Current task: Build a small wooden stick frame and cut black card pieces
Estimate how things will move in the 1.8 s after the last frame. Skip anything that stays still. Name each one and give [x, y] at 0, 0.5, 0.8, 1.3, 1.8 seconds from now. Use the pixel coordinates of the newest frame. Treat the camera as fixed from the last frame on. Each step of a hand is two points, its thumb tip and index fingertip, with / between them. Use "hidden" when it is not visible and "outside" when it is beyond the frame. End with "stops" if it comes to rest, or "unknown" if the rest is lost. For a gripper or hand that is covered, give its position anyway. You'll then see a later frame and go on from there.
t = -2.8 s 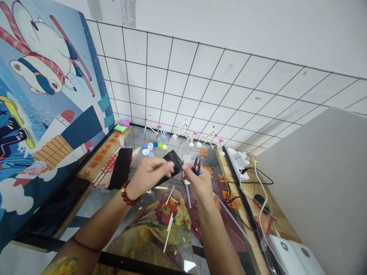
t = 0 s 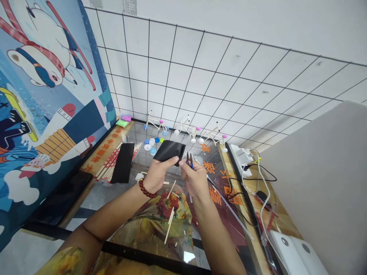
black card piece: [170, 151] [169, 152] [175, 153] [168, 177] [166, 177]
small blue-handled snips: [190, 161] [192, 162] [199, 164] [188, 180] [189, 173]
left hand: [180, 158]/[176, 150] [180, 159]/[178, 156] [186, 187]/[179, 194] [175, 171]/[178, 167] [178, 169]/[179, 169]
right hand: [180, 161]/[181, 164] [181, 161]/[181, 164] [187, 163]/[187, 164] [177, 181]/[179, 187] [176, 172]/[176, 175]

